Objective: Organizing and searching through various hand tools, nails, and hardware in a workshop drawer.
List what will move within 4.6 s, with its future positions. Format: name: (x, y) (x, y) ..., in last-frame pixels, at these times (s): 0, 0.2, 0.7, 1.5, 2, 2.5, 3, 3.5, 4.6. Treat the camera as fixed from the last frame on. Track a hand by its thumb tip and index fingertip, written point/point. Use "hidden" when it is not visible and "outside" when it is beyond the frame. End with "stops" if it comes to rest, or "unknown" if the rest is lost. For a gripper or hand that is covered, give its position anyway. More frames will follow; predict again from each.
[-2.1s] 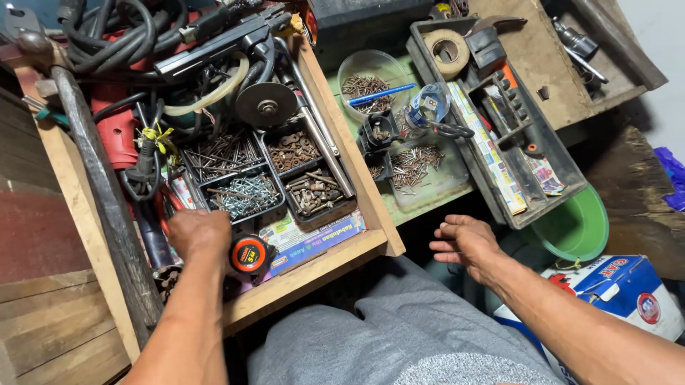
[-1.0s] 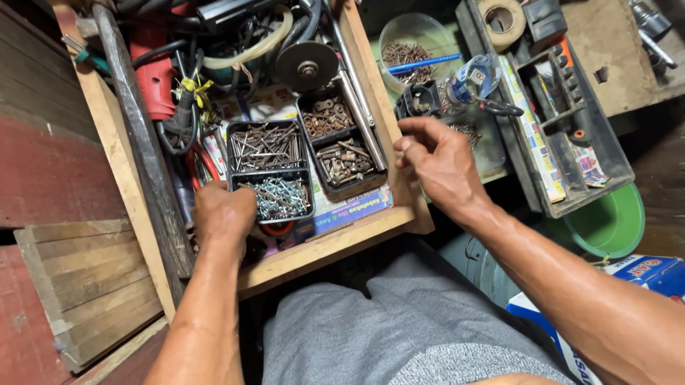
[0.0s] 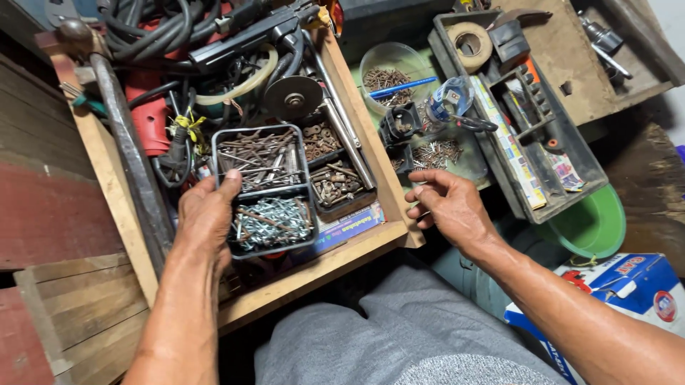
black divided tray of nails and silver screws: (264, 190) (288, 195) (354, 187) (366, 198) (367, 198) (374, 191) (376, 180) (392, 182) (402, 175)
round clear tub with nails and a blue pen: (393, 79) (393, 79) (393, 79) (393, 79) (393, 79) (393, 79) (393, 79) (394, 81) (413, 57)
left hand: (237, 172)/(236, 172) (261, 174)/(262, 172) (326, 161)/(323, 161) (338, 173)/(336, 172) (336, 171)/(335, 169) (340, 166)/(339, 164) (344, 156)/(343, 155) (356, 163)/(355, 162) (367, 157)/(367, 157)
right hand: (418, 190)/(411, 179) (441, 178)/(435, 173) (460, 177)/(460, 182) (439, 177)/(435, 177) (400, 118)/(418, 120) (406, 127)/(403, 126) (448, 123)/(439, 119) (417, 58)/(417, 43) (443, 47)/(444, 53)

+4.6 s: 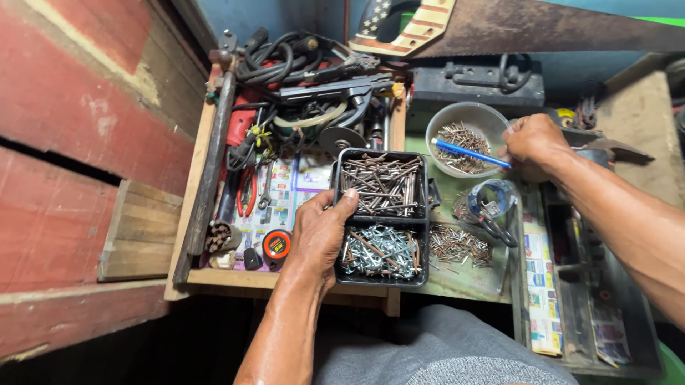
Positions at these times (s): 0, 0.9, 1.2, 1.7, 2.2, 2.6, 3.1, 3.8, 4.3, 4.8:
black divided tray of nails and silver screws: (381, 218) (378, 211) (406, 183) (453, 149) (440, 147) (446, 151) (464, 142) (444, 162) (473, 150) hidden
round clear tub with nails and a blue pen: (469, 140) (582, 217) (584, 226) (602, 236) (611, 238) (607, 247) (594, 246) (594, 253) (550, 206) (470, 149)
left hand: (354, 191)/(362, 195) (359, 178)/(367, 185) (393, 150)/(397, 159) (460, 115)/(453, 124) (464, 120)/(446, 115) (469, 120)/(456, 113) (481, 110)/(469, 105) (455, 133)/(453, 128) (470, 130)/(459, 135) (434, 146)/(430, 151)
right hand: (504, 141)/(504, 146) (621, 261)/(627, 251) (616, 271)/(628, 259) (629, 281)/(644, 270) (642, 280)/(654, 272) (637, 287)/(651, 280) (629, 289)/(636, 277) (632, 298)/(640, 289) (589, 243)/(596, 230) (513, 163)/(515, 153)

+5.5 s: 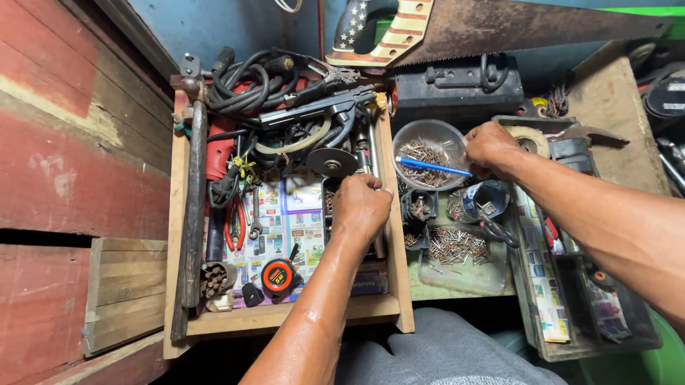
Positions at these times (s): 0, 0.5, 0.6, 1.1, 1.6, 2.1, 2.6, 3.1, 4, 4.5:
black divided tray of rusty nuts and bolts: (336, 210) (336, 210) (336, 210) (336, 210) (336, 210) (336, 210) (336, 224) (335, 243) (333, 236) (320, 242)
left hand: (388, 190)/(379, 184) (384, 211)/(376, 199) (410, 228)/(406, 204) (429, 258)/(432, 229) (427, 271)/(424, 223) (267, 288)/(273, 267) (233, 329)/(244, 307) (270, 302)/(274, 286) (314, 253)/(311, 233) (299, 257)/(298, 253)
right hand: (468, 152)/(462, 154) (462, 153)/(463, 146) (462, 154)/(464, 141) (467, 152)/(465, 153) (472, 144)/(476, 131) (376, 257)/(376, 244) (327, 279)/(334, 259) (344, 296)/(341, 286) (360, 274)/(360, 269) (337, 246)/(361, 227)

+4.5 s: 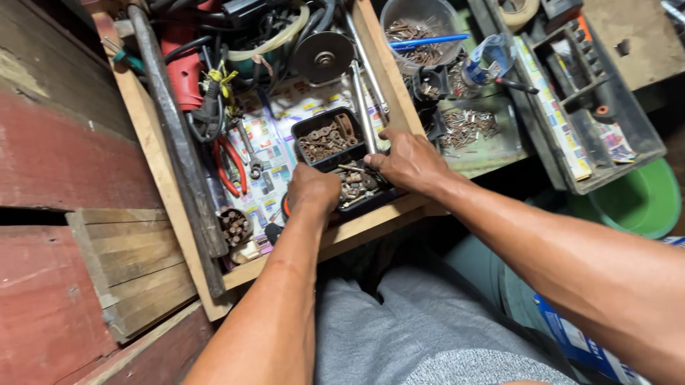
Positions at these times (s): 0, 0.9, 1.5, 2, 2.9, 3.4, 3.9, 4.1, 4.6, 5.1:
black divided tray of rusty nuts and bolts: (341, 164) (349, 166) (493, 152) (495, 145) (495, 167) (504, 173) (512, 198) (519, 204) (534, 212) (541, 207)
clear rectangular tray of small nails: (476, 133) (476, 133) (476, 133) (476, 133) (476, 133) (476, 133) (473, 138) (468, 134) (460, 134) (465, 127)
left hand: (326, 184)/(319, 183) (308, 186)/(303, 151) (464, 148)/(447, 119) (449, 148)/(438, 129) (454, 138)/(444, 142) (460, 137)/(449, 141) (469, 157)/(466, 158) (460, 162)/(456, 160) (471, 166)/(470, 164) (490, 151)/(478, 152)
right hand: (368, 158)/(384, 134) (373, 145)/(368, 154) (525, 153)/(498, 143) (515, 159)/(494, 152) (517, 176)/(500, 168) (528, 184)/(509, 177) (539, 205)/(519, 197) (549, 212)/(529, 206) (563, 219)/(547, 217) (572, 215)/(552, 207)

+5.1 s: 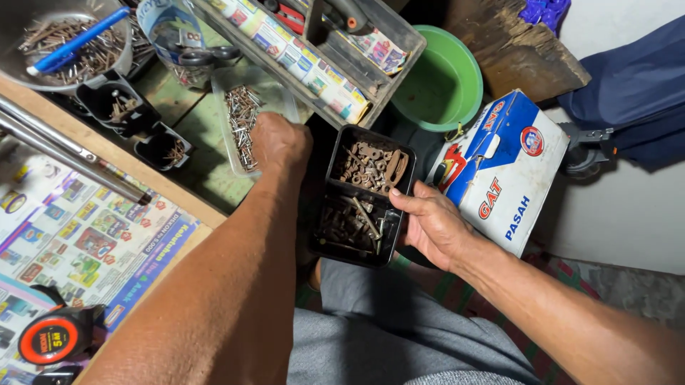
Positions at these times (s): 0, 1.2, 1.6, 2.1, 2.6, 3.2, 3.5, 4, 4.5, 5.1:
black divided tray of rusty nuts and bolts: (362, 196) (361, 200) (362, 203) (354, 206) (337, 196) (326, 202) (320, 204) (320, 205) (306, 206) (304, 206)
clear rectangular tray of small nails: (252, 120) (260, 112) (282, 112) stops
clear blue-labelled cup holding scissors: (178, 40) (178, 40) (178, 40) (212, 43) (222, 44) stops
small black square holder with screws: (116, 104) (116, 104) (116, 104) (116, 104) (130, 103) (146, 103) (153, 103) (157, 106) (85, 45) outside
left hand: (298, 132)/(288, 135) (277, 136)/(272, 140) (181, 88)/outside (208, 79)/(174, 0) (220, 58)/(183, 8) (185, 88)/(177, 61) (206, 149)/(206, 138) (171, 133)/(165, 127) (65, 68)/(73, 71) outside
right hand: (393, 192)/(379, 178) (393, 193)/(381, 182) (392, 197)/(380, 187) (381, 197)/(369, 187) (364, 185)/(347, 172) (354, 187)/(339, 174) (352, 187)/(338, 174) (351, 186)/(337, 173) (343, 184)/(329, 172) (339, 189)/(326, 176)

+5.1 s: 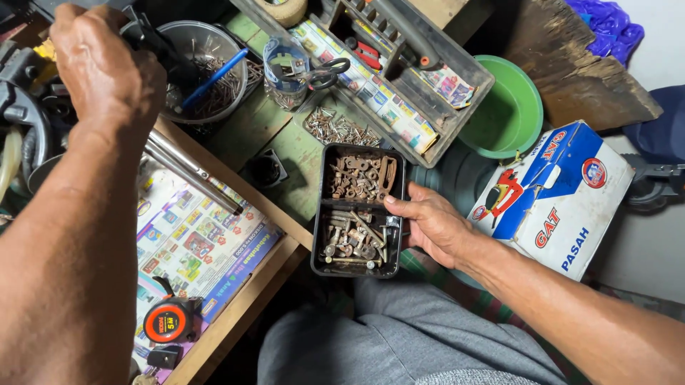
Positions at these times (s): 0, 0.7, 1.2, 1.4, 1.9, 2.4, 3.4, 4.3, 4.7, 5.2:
black divided tray of rusty nuts and bolts: (359, 211) (352, 196) (297, 163) (291, 160) (286, 161) (277, 168) (281, 175) stops
small black square holder with screws: (150, 37) (124, 53) stops
small black cup with screws: (264, 170) (253, 167) (71, 317) (27, 378) (49, 347) (80, 321) (134, 275) (224, 164) (171, 93) (155, 169)
left hand: (115, 67)/(122, 41) (255, 157)/(251, 133) (179, 233)/(132, 188) (169, 263)/(121, 222) (187, 256)/(134, 217) (194, 255)/(153, 223) (212, 249)/(169, 213) (252, 181)/(215, 146) (205, 103)/(150, 72) (249, 299)/(219, 276)
right hand: (386, 200)/(373, 188) (377, 186)/(364, 175) (308, 139)/(301, 139) (299, 129)/(294, 134) (284, 131)/(286, 117) (290, 146)/(291, 119) (362, 139)/(360, 135) (374, 188)/(371, 172) (372, 208)/(366, 188) (345, 223)/(334, 214)

